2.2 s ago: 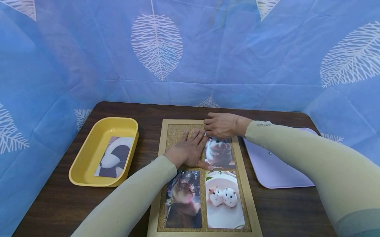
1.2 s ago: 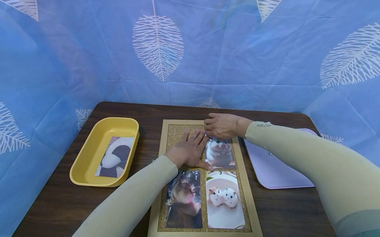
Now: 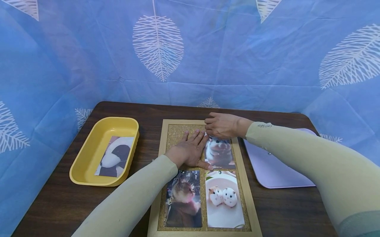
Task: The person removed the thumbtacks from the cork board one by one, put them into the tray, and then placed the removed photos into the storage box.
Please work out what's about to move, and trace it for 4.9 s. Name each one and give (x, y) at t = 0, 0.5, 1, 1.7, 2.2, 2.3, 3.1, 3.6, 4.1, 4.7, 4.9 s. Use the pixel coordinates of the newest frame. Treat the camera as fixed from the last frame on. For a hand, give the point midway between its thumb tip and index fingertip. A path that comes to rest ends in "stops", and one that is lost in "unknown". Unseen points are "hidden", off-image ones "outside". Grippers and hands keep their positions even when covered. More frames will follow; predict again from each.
right hand: (216, 135) (216, 133) (217, 132) (234, 133) (256, 136) (260, 137) (274, 144) (274, 148) (274, 148) (272, 150) (270, 150)

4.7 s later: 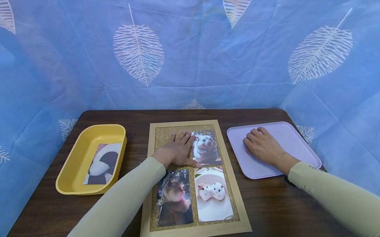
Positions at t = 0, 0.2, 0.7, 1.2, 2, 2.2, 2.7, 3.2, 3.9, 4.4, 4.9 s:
left hand: (202, 149) (203, 149) (202, 149) (198, 145) (188, 123) (190, 123) (192, 123) (192, 121) (194, 122) (196, 121) (201, 127)
right hand: (252, 143) (251, 143) (242, 141) (224, 145) (219, 152) (219, 152) unknown

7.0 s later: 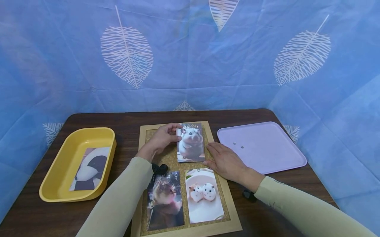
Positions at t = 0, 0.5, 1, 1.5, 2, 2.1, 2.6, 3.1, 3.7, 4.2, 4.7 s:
photo of a white hamster wearing a crown: (191, 142) (188, 140) (186, 140) (186, 140) (183, 139) (183, 138) (179, 136) (174, 134) (157, 133) (132, 134) (100, 139)
left hand: (187, 132) (184, 132) (182, 131) (181, 130) (179, 130) (179, 131) (175, 128) (170, 125) (152, 123) (128, 124) (97, 128)

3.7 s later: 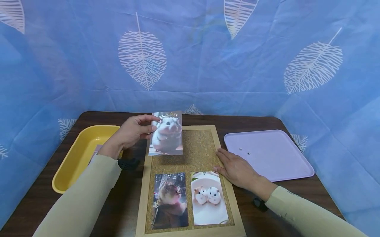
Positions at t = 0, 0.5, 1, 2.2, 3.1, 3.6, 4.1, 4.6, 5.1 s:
photo of a white hamster wearing a crown: (167, 134) (141, 133) (106, 133) (79, 155) (86, 160) (87, 160) (86, 161) (90, 160) (90, 160)
left hand: (162, 124) (140, 124) (110, 126) (93, 145) (100, 150) (101, 151) (100, 151) (92, 151) (101, 149)

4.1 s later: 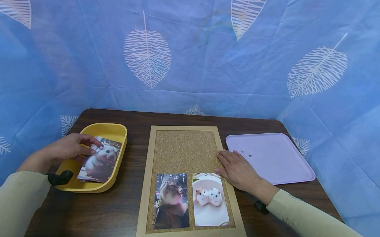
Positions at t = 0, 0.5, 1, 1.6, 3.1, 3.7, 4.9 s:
left hand: (103, 149) (95, 149) (104, 147) (137, 159) (169, 191) (169, 194) (169, 195)
right hand: (222, 163) (222, 162) (222, 162) (222, 162) (222, 161) (222, 161) (190, 166)

